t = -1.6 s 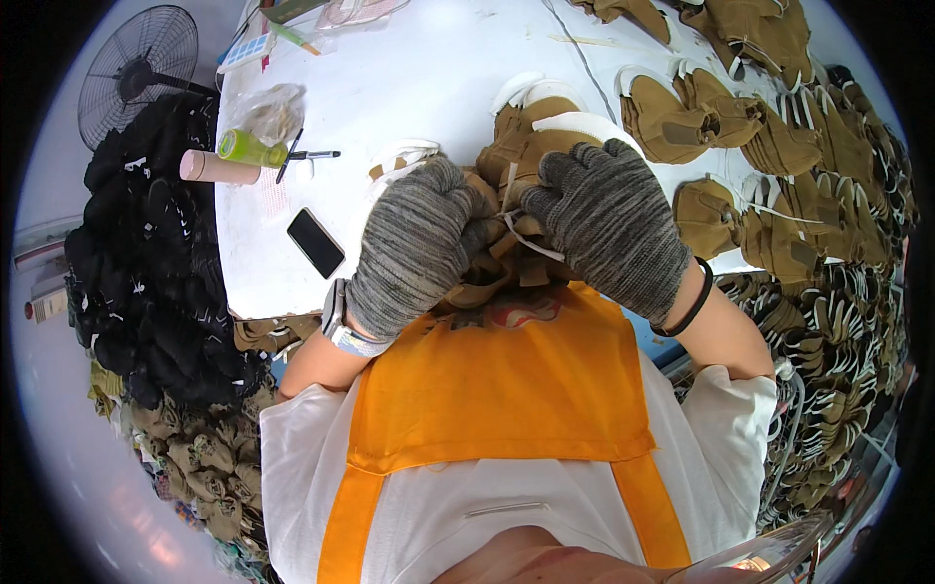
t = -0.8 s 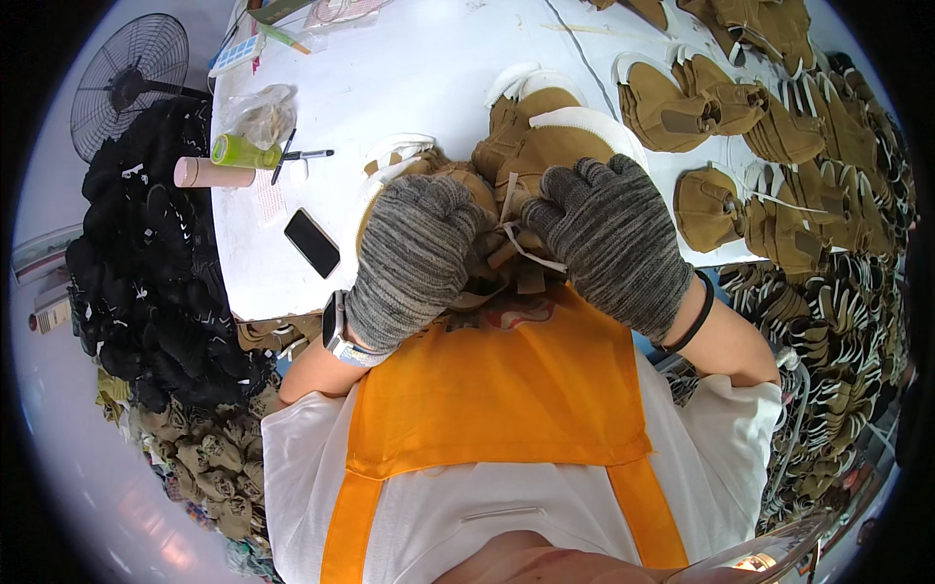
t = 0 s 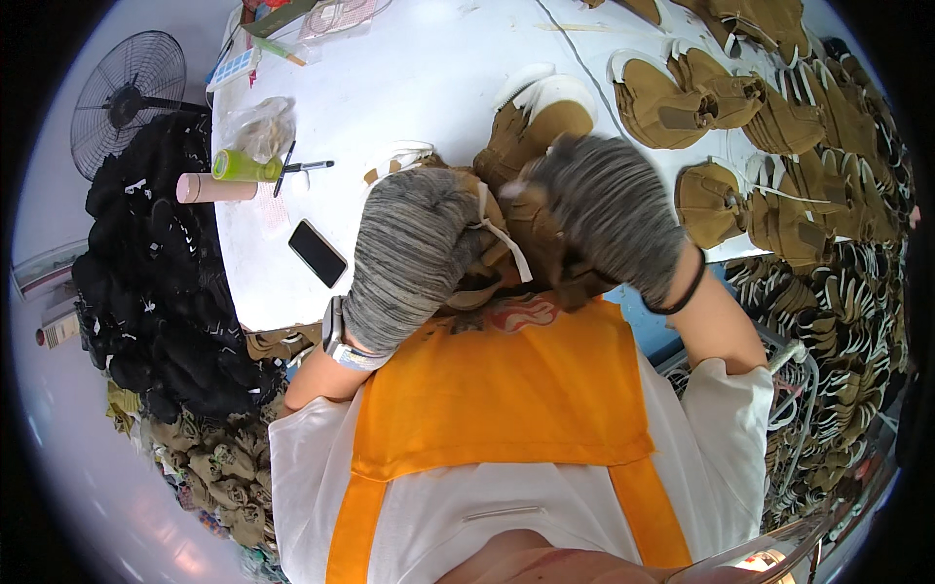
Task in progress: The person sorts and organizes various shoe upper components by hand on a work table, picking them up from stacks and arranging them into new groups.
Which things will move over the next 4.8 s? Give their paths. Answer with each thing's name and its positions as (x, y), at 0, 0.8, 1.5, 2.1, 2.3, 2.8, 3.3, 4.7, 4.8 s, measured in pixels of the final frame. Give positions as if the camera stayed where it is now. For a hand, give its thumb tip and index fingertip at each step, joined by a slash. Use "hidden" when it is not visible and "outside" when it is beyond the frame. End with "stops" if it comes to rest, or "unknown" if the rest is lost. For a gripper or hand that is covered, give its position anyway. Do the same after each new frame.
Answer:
pink thread snips: hidden hidden (612, 162) (618, 187) stops
white tie string: (494, 231) (507, 207) (467, 188) (459, 177) (459, 174) (512, 231) (517, 217) (539, 200) (540, 196)
large stack of brown shoe uppers: (446, 204) (451, 198) (414, 104) (413, 88) stops
nested stack of brown shoe uppers: (555, 219) (574, 187) (531, 76) stops
left hand: (474, 238)/(470, 202) (401, 208)/(419, 203) (407, 134)/(454, 144) (416, 140)/(449, 149) (431, 131)/(451, 146) (439, 147)/(421, 132) (514, 235)/(492, 201) (361, 232)/(364, 255) (321, 206)/(328, 220)
right hand: (569, 199)/(546, 171) (608, 156)/(566, 165) (602, 165)/(612, 170) (553, 188)/(545, 178) (467, 183)/(477, 188) (566, 280)/(559, 286) (646, 232)/(634, 274) (738, 193)/(727, 195) (779, 242)/(774, 249)

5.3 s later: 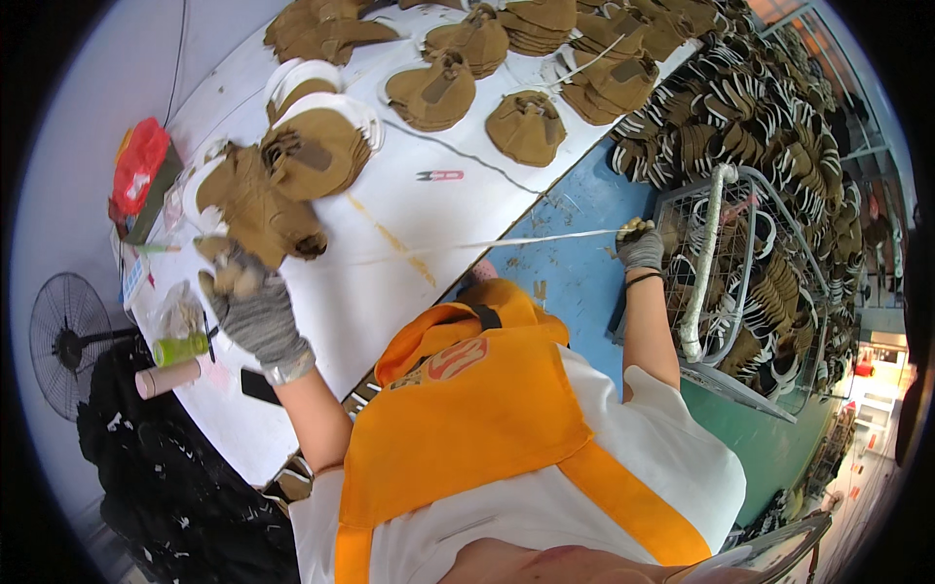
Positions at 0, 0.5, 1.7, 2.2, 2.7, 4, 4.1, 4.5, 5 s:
white tie string: (467, 245) (438, 152) (408, 176) (404, 181) (451, 229) (439, 196) (437, 221) (440, 187) (436, 207)
long white string: (589, 63) (597, 56) (507, 122) (500, 112) (527, 101) (487, 144) (484, 148) (483, 143) (503, 134)
left hand: (203, 276)/(201, 243) (434, 145)/(437, 143) (370, 158)/(390, 142) (396, 187)/(404, 184) (419, 205)/(428, 211) (431, 213)/(446, 210) (414, 219)/(439, 221) (432, 251)/(438, 247) (452, 262)/(446, 256)
right hand: (646, 221)/(643, 225) (567, 82)/(562, 92) (462, 219)/(471, 220) (412, 155)/(395, 153) (437, 201)/(421, 189) (452, 174)/(446, 169) (442, 214)/(434, 206) (442, 260)/(436, 249) (441, 243)/(432, 239)

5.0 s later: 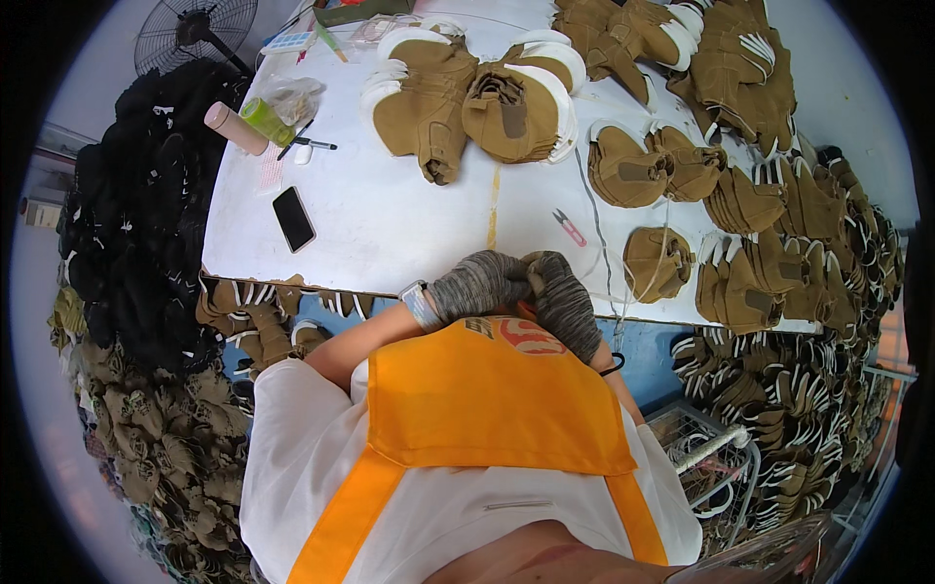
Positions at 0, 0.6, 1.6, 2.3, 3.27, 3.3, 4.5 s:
white tie string: (559, 253) (538, 266) (543, 251) (535, 246) (548, 291) (550, 291) (580, 245)
long white string: (656, 263) (638, 257) (640, 256) (636, 273) (642, 339) (638, 338) (639, 230)
left hand: (523, 296)/(523, 288) (530, 271)/(536, 262) (539, 248)/(548, 224) (530, 238)/(531, 229) (532, 289)/(518, 290) (534, 288)/(518, 290) (556, 256)/(561, 250)
right hand: (532, 278)/(529, 268) (548, 262)/(539, 264) (558, 254)/(538, 266) (552, 258)/(536, 253) (559, 314)/(572, 297) (563, 314)/(577, 295) (604, 266)/(597, 270)

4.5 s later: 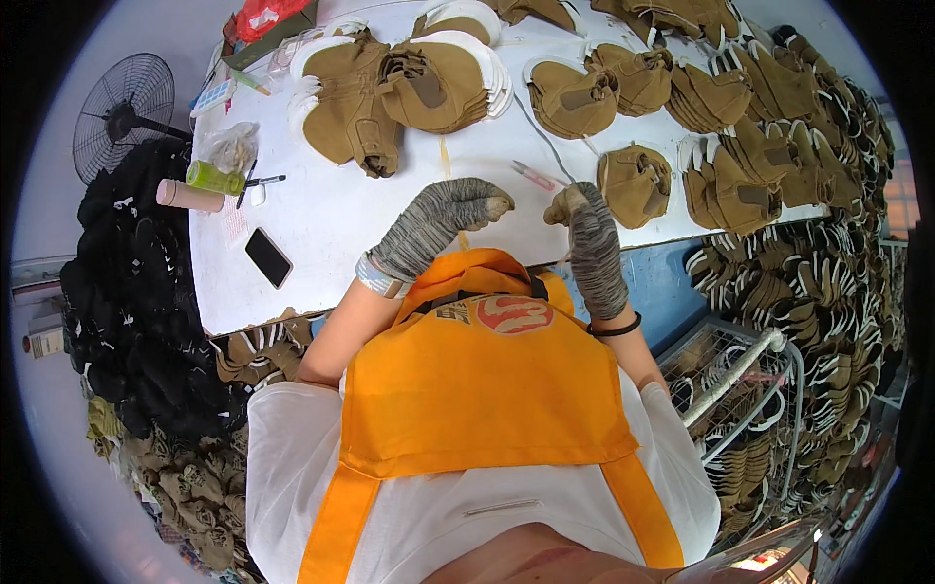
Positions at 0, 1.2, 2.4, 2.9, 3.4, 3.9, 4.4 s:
pink thread snips: (535, 177) (535, 177) (535, 177) (535, 177) (535, 177) (521, 191) (525, 216)
white tie string: (526, 190) (502, 284) (527, 83) (664, 11) hidden hidden hidden
long white string: (584, 153) (604, 265) (718, 284) (670, 136) hidden hidden hidden
left hand: (500, 210)/(508, 202) (413, 180)/(430, 202) outside (615, 198)/(632, 197) (446, 267)/(448, 256) (391, 239)/(391, 229) (398, 60)/(395, 55)
right hand: (560, 204)/(555, 210) (672, 156)/(654, 185) (753, 253)/(742, 257) (693, 174)/(696, 178) (593, 164)/(593, 148) (517, 196)/(517, 198) (528, 211)/(524, 217)

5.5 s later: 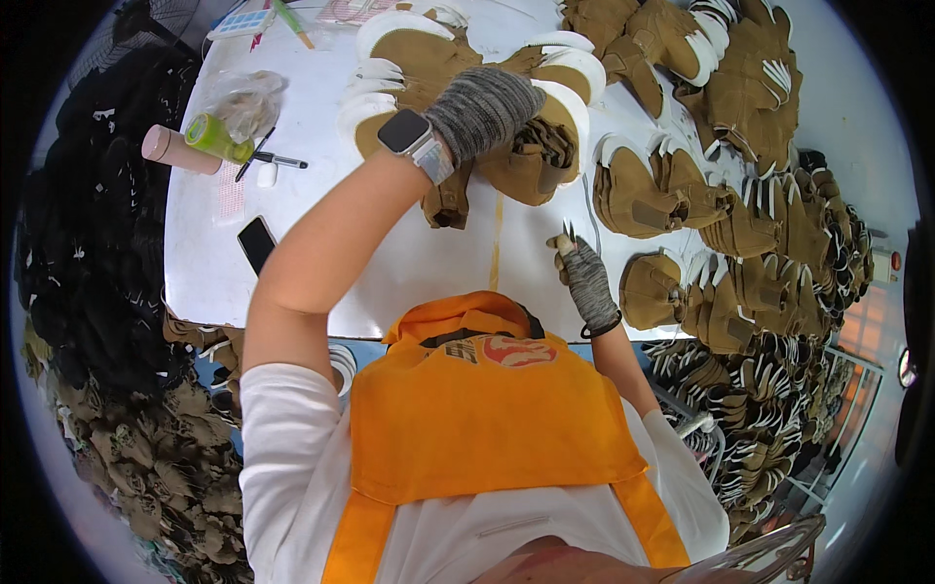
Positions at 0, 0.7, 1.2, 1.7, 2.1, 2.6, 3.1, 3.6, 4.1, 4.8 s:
pink thread snips: (567, 241) (588, 158) (609, 134) (611, 143) (633, 157) (463, 187) hidden hidden hidden hidden
large stack of brown shoe uppers: (409, 95) (409, 95) (409, 95) (417, 128) (419, 118) (414, 122) stops
nested stack of brown shoe uppers: (533, 146) (531, 155) (533, 148) (531, 142) (561, 140) (521, 153) (562, 119) (592, 113) (545, 148) (561, 117)
left hand: (519, 106)/(523, 102) (585, 116)/(579, 93) (412, 287)/(410, 274) (453, 210)/(422, 199) (400, 192)/(388, 171) (394, 204)/(387, 189) (377, 174)/(392, 167) (373, 175)/(388, 168) (376, 187)/(388, 178) (379, 181)/(396, 172)
right hand: (561, 240)/(549, 251) (560, 148)/(565, 130) (592, 130)/(574, 134) (581, 136)/(584, 139) (615, 152)/(621, 143) (454, 201)/(444, 181) (530, 180)/(525, 167) (542, 151)/(536, 149) (480, 234)/(480, 225) (502, 191)/(497, 190)

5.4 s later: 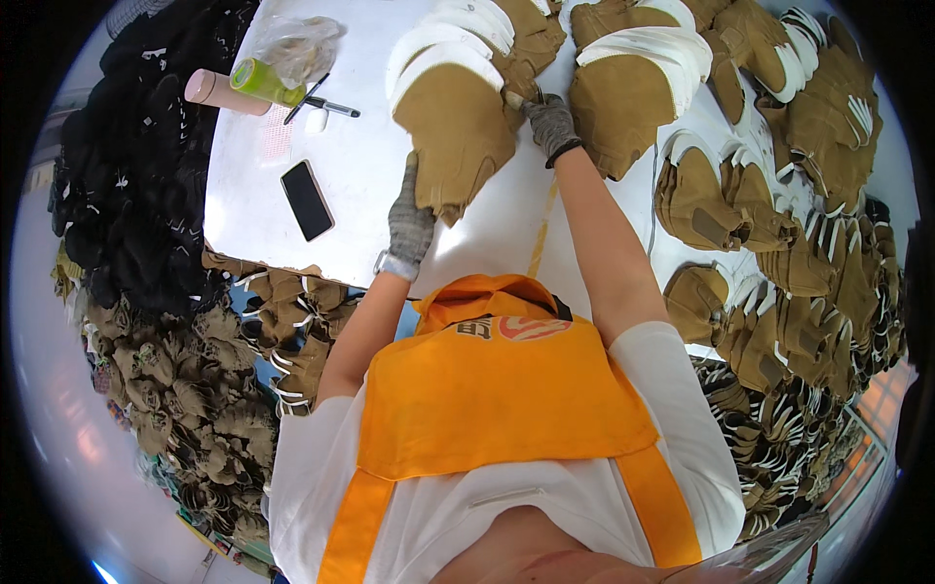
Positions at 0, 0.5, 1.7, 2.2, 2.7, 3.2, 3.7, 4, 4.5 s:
pink thread snips: hidden hidden (735, 376) (720, 377) (703, 378) (664, 338) (628, 304) (608, 286) (613, 304)
large stack of brown shoe uppers: (465, 85) (517, 9) stops
single brown shoe upper with white edge: (456, 134) (438, 159) (563, 189) (562, 273) (542, 216) (491, 290) (474, 347) (479, 342) (480, 342)
left hand: (435, 192)/(411, 156) (407, 237)/(361, 195) (588, 314)/(601, 255) (565, 310)/(585, 280) (588, 316)/(590, 226) (525, 305)/(552, 222) (510, 314)/(534, 254) (513, 284)/(504, 260) (500, 311)/(509, 258)
right hand: (508, 99)/(532, 98) (480, 177)/(483, 167) (716, 374)/(724, 326) (738, 354)/(693, 326) (677, 358)/(702, 295) (714, 289)/(676, 259) (628, 275)/(634, 236) (600, 300)/(617, 258) (586, 302)/(591, 255)

